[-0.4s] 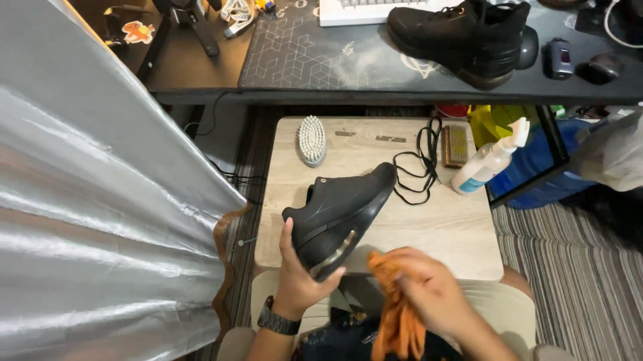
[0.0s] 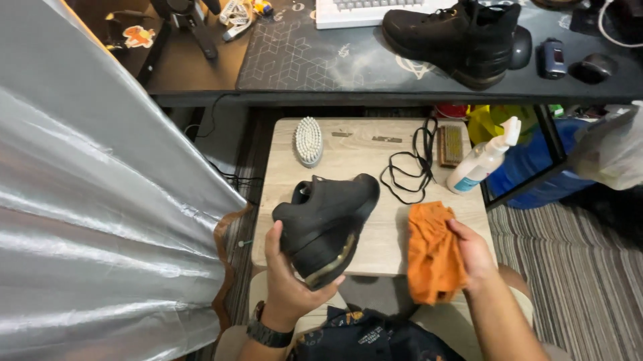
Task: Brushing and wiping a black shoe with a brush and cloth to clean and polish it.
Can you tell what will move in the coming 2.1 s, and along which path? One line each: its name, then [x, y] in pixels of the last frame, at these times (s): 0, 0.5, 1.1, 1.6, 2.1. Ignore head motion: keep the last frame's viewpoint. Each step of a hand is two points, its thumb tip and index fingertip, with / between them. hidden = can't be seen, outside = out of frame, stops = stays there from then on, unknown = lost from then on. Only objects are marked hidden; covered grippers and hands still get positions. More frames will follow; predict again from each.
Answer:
black sneaker without laces: [325, 226] [318, 227] [313, 233] stops
orange cloth: [434, 252] [429, 257] [364, 136] [361, 138] [359, 146]
left hand: [339, 277]/[278, 224] [332, 279]/[269, 225] [318, 288]/[259, 236] [314, 292]/[247, 240] [315, 295]/[248, 239]
right hand: [450, 220]/[426, 217] [432, 231]/[421, 222] [386, 140]/[369, 136] [365, 114]/[365, 115] [367, 150]/[373, 128]

